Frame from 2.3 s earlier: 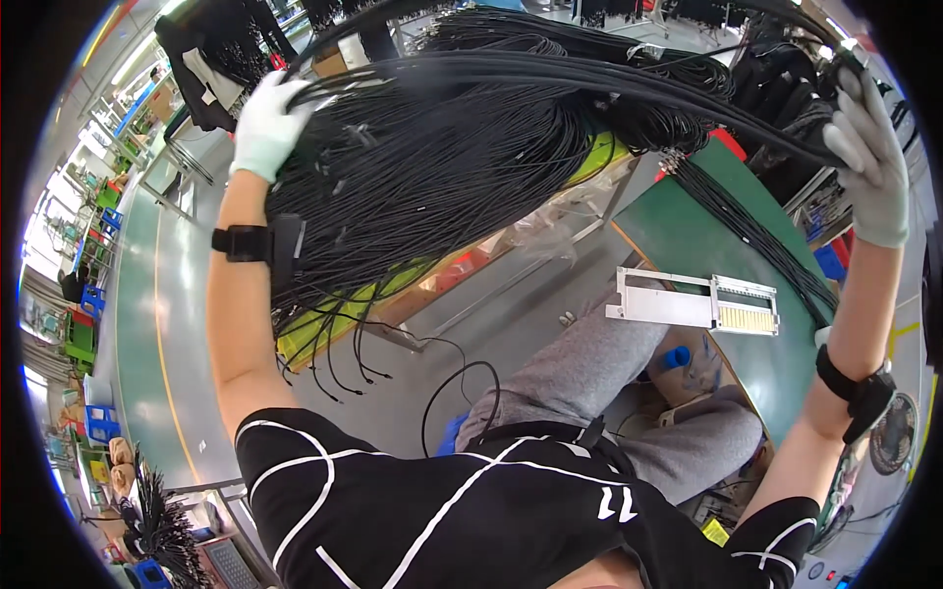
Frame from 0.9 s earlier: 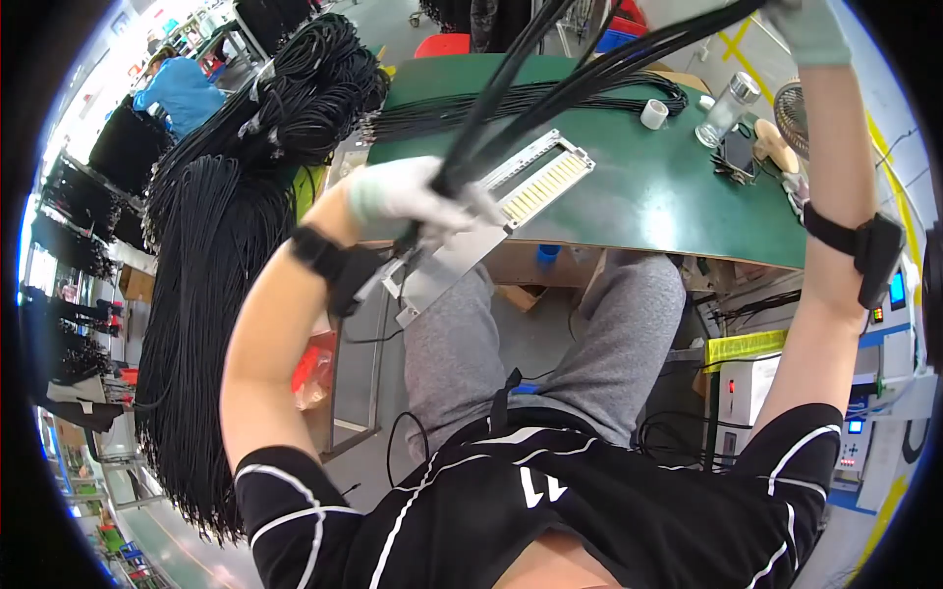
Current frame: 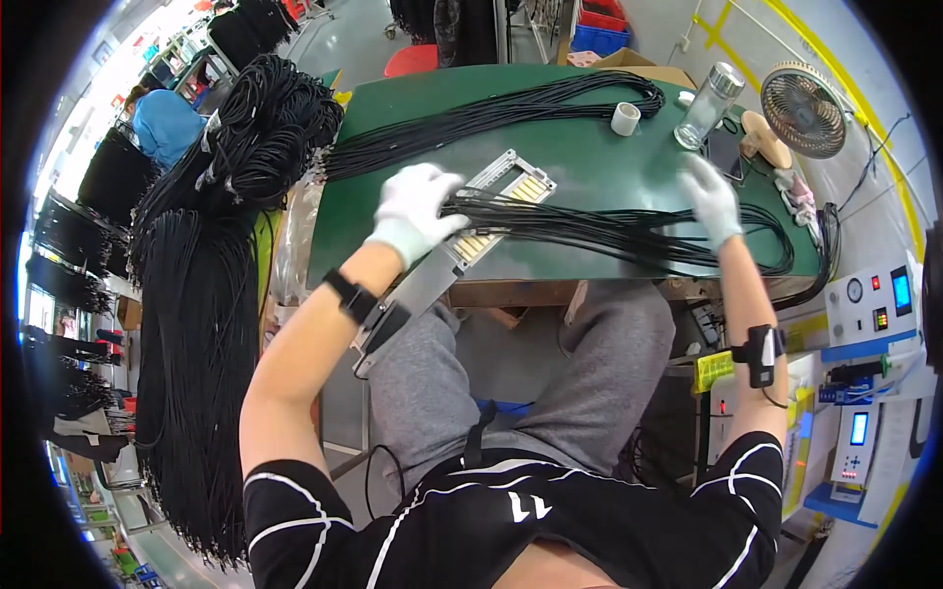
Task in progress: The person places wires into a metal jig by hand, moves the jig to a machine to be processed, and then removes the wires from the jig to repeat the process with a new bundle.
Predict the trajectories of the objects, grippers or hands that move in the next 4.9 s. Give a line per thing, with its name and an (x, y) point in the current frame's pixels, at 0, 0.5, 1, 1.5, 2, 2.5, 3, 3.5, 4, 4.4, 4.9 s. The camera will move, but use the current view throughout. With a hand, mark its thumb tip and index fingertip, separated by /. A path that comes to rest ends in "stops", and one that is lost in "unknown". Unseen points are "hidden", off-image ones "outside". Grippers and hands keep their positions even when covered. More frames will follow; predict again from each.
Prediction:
bundle of black wires: (619, 230) (604, 225) (599, 223) (602, 211) (566, 205) stops
single black wire: hidden hidden hidden hidden (476, 206) (436, 242) (449, 232) (451, 238) stops
single black wire: hidden hidden hidden hidden hidden hidden hidden hidden hidden (512, 212) (468, 246)
left hand: (461, 213)/(452, 188) (420, 319)/(405, 289) (455, 230)/(436, 194) (465, 267)/(420, 201) (453, 245)/(431, 225) (456, 251)/(448, 250) (444, 248)/(435, 251) (430, 239)/(428, 236) (471, 259)/(468, 242) (477, 264)/(472, 251) (457, 246)/(447, 242)
right hand: (680, 174)/(683, 156) (487, 198)/(491, 170) (532, 233)/(529, 183) (530, 191)/(540, 175) (519, 210)/(520, 204) (469, 265)/(471, 250) (501, 242)/(503, 230) (503, 247)/(504, 240) (498, 253)/(501, 245) (523, 212)/(528, 205) (480, 247)/(480, 234)

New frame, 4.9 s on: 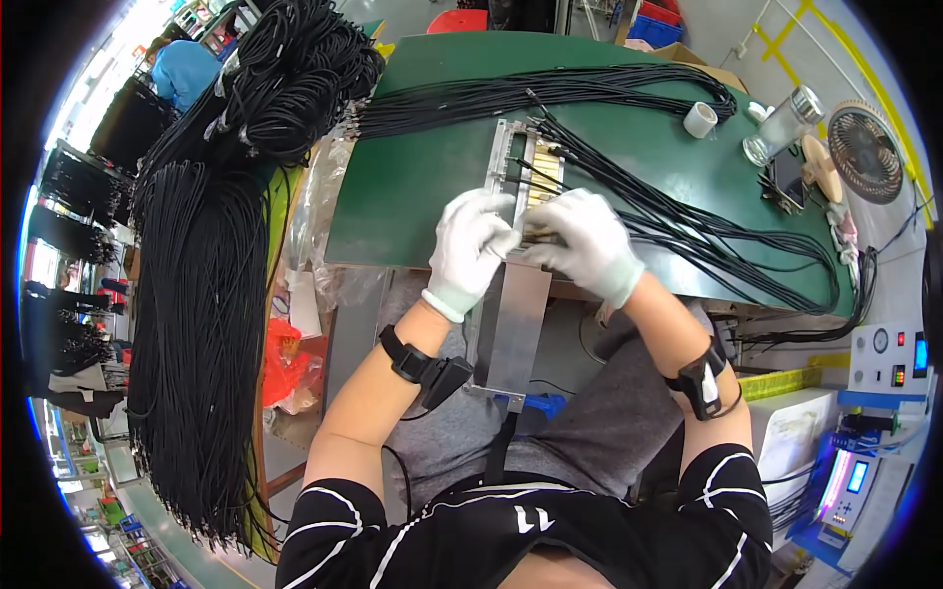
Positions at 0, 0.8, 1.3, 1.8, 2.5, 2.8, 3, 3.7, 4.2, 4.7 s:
single black wire: (528, 236) (522, 233) (548, 233) (549, 232) (547, 235) stops
single black wire: hidden hidden hidden hidden (566, 200) (524, 226) (544, 213) (551, 223) (547, 225) (544, 226)
left hand: (514, 233)/(502, 226) (516, 238)/(498, 233) (490, 223)/(479, 223) (481, 217)/(477, 212) (527, 248)/(523, 228) (518, 229)/(504, 225) (483, 211)/(476, 211) (486, 208)/(485, 203) (522, 230)/(520, 208) (497, 203)/(488, 197)
right hand: (541, 238)/(544, 223) (527, 250)/(531, 236) (564, 241)/(570, 233) (567, 233)/(577, 234) (574, 213)/(580, 201) (528, 238)/(533, 225) (553, 226)/(559, 214) (570, 230)/(574, 225) (566, 232)/(572, 230) (585, 200)/(591, 193)

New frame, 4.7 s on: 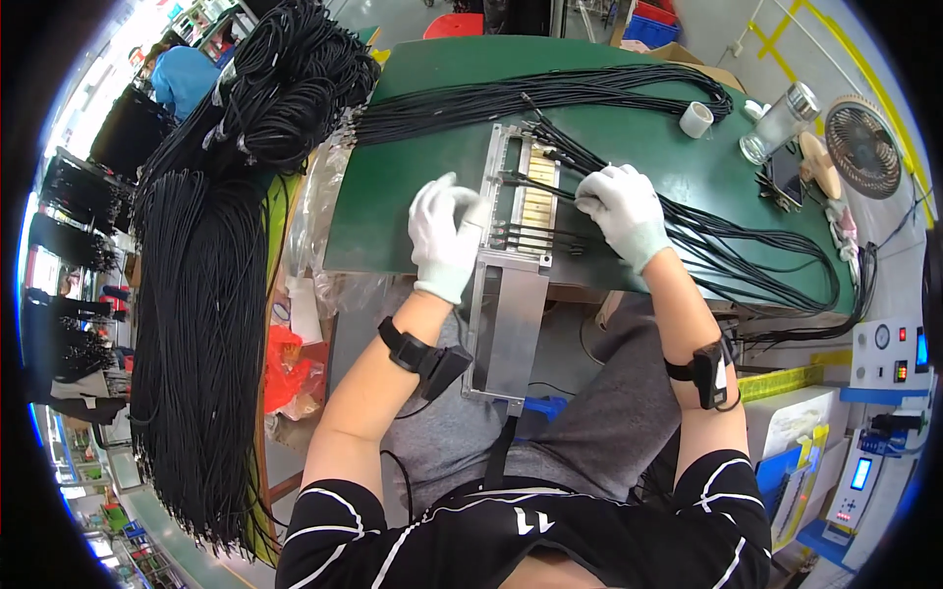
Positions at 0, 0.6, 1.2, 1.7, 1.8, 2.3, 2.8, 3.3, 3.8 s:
single black wire: (566, 196) (534, 228) (504, 218) (543, 216) (536, 220) (545, 214) (544, 223) stops
single black wire: hidden hidden hidden (543, 187) (543, 187) (543, 187) (553, 189) (521, 214) (542, 206)
left hand: (493, 208)/(484, 202) (522, 232)/(515, 228) (489, 217)/(490, 218) (478, 211)/(474, 206) (480, 209)/(474, 202) (489, 205)/(492, 197) (526, 235)/(519, 222) (508, 210)/(498, 215) (485, 200)/(476, 199)
right hand: (581, 203)/(586, 196) (532, 238)/(535, 223) (509, 239)/(517, 224) (551, 226)/(555, 217) (551, 226)/(554, 218) (557, 219)/(562, 212) (579, 192)/(588, 185) (526, 222)/(532, 208) (557, 211)/(560, 204)

